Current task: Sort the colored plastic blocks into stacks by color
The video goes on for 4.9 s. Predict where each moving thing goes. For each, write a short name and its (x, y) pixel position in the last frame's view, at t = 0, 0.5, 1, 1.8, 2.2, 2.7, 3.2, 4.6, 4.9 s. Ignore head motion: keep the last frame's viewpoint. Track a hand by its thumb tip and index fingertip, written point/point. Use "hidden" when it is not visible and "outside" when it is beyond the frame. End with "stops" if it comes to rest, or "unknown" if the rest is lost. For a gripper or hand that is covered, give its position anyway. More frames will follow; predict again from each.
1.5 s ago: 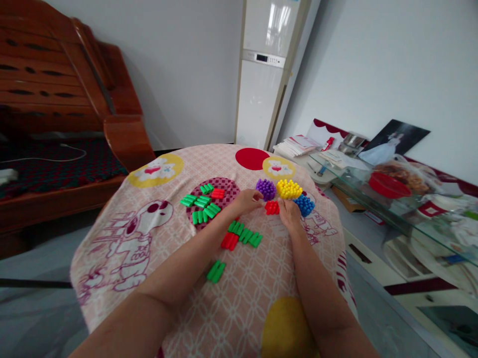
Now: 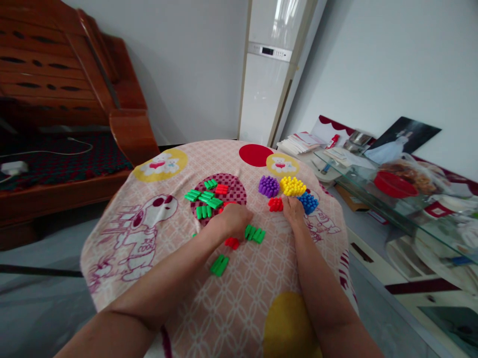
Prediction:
red plastic block: (232, 243) (249, 222) (261, 208) (261, 210) (268, 208) (267, 204) (270, 207) hidden hidden
red plastic block: (225, 217) (225, 217) (225, 217) (225, 217) (225, 217) (225, 217) hidden (285, 203) (287, 203)
left hand: (240, 240)/(246, 226) (241, 228)/(253, 217) (262, 211)/(268, 204) (258, 213)/(262, 206) (268, 206)/(267, 202) (267, 212)/(270, 202) (251, 199)/(255, 190) (281, 204)/(280, 205) (283, 205)/(282, 205)

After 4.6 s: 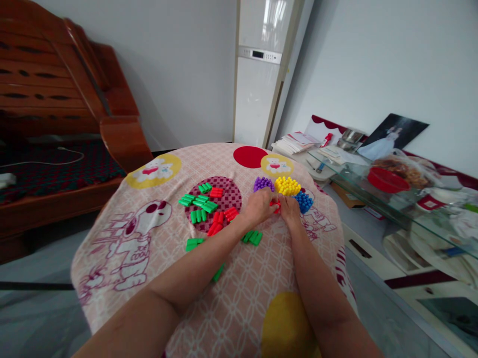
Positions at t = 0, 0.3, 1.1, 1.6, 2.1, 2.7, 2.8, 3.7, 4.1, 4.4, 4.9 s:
red plastic block: (216, 193) (216, 193) (218, 192) (220, 192) (246, 195) (264, 202) (262, 202) (262, 204) hidden hidden hidden
red plastic block: (232, 214) (232, 214) (232, 214) (232, 214) (232, 214) (232, 214) (232, 213) (232, 213) (241, 203) (255, 207) (263, 209)
left hand: (275, 205)/(275, 205) (278, 205)/(277, 206) (232, 185)/(233, 176) (218, 198)/(224, 193) (250, 202)/(250, 199) (263, 208)/(266, 199) (261, 209)/(266, 199) (224, 211)/(225, 207) (238, 203)/(242, 203) (249, 205)/(258, 205) (257, 210)/(262, 203)

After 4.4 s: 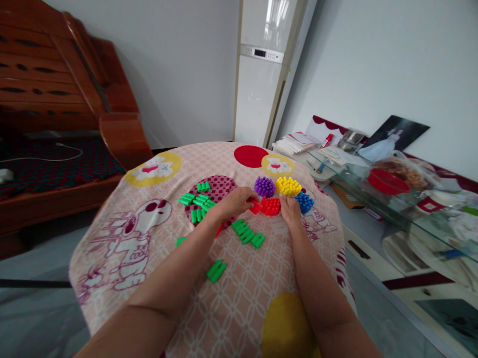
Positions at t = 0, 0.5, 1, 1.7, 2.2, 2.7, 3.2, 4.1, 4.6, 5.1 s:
red plastic block: (219, 216) (219, 216) (219, 216) (219, 220) (263, 208) (277, 208) hidden hidden hidden hidden
red plastic block: (215, 229) (215, 229) (215, 229) (215, 229) (215, 229) (215, 229) (215, 229) (213, 230) (222, 218) (246, 210)
left hand: (250, 205)/(259, 205) (258, 210)/(263, 203) (267, 218)/(256, 208) (219, 219)/(220, 217) (260, 205)/(261, 205) (276, 211)/(275, 209) (234, 200)/(235, 199) (219, 226)/(220, 219) (224, 212)/(224, 214) (243, 207)/(241, 207)

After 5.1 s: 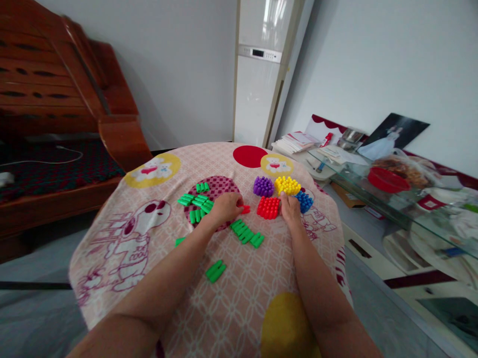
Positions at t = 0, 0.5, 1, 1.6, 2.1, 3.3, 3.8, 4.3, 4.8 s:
red plastic block: (245, 210) (247, 198) (254, 202) (258, 206) hidden hidden hidden hidden hidden
green plastic block: (238, 228) (238, 228) (238, 228) (238, 228) (238, 228) (242, 226) (251, 235) (289, 228) (290, 228)
green plastic block: (209, 207) (209, 207) (209, 207) (209, 207) (209, 207) (209, 207) (209, 207) (216, 210) (224, 212)
green plastic block: (257, 240) (257, 240) (257, 240) (257, 240) (257, 240) (267, 239) (269, 242) stops
left hand: (242, 207)/(240, 207) (245, 203)/(245, 201) (253, 211)/(255, 206) (238, 196)/(241, 192) (227, 215)/(232, 212) (237, 229)/(244, 217) (248, 241)/(256, 226) (226, 216)/(232, 206) (223, 218)/(226, 212)
right hand: (284, 191)/(276, 201) (284, 191)/(276, 201) (282, 191)/(276, 201) (290, 196)/(279, 202) (278, 220)/(275, 231) (264, 241)/(257, 228) (257, 238)/(255, 234) (291, 230)/(291, 229) (291, 232)/(290, 227)

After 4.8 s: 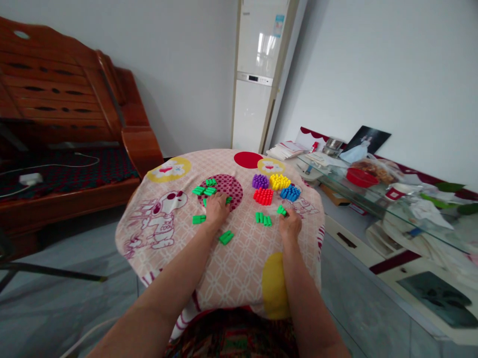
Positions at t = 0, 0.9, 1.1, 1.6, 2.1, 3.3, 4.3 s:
green plastic block: (229, 200) (241, 202) (261, 204) (274, 211) stops
green plastic block: (267, 221) (267, 221) (267, 221) (267, 221) (267, 221) (268, 222) (252, 224)
green plastic block: (211, 182) (211, 182) (211, 182) (211, 182) (211, 182) (238, 203) (244, 205)
left hand: (228, 204)/(230, 200) (241, 207)/(243, 200) (259, 208)/(263, 206) (269, 213)/(275, 211) (265, 199)/(269, 193) (265, 222)/(264, 214) (234, 210)/(242, 202)

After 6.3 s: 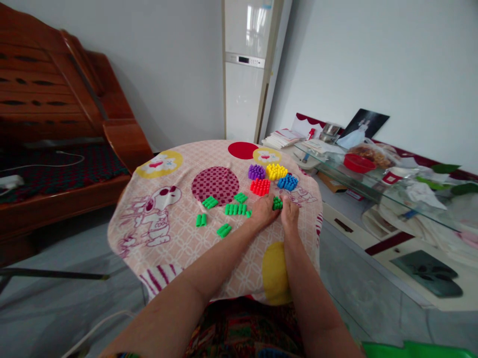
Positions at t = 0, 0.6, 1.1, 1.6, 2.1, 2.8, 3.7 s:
green plastic block: (240, 198) (240, 198) (240, 198) (240, 198) (240, 198) (240, 198) (262, 200)
green plastic block: (244, 210) (255, 203) (257, 204) (272, 205) stops
left hand: (279, 208)/(274, 203) (251, 196)/(252, 196) (258, 208)/(258, 200) (272, 214)/(271, 201) (274, 214)/(270, 205) (277, 213)/(271, 200) (263, 205)/(262, 199)

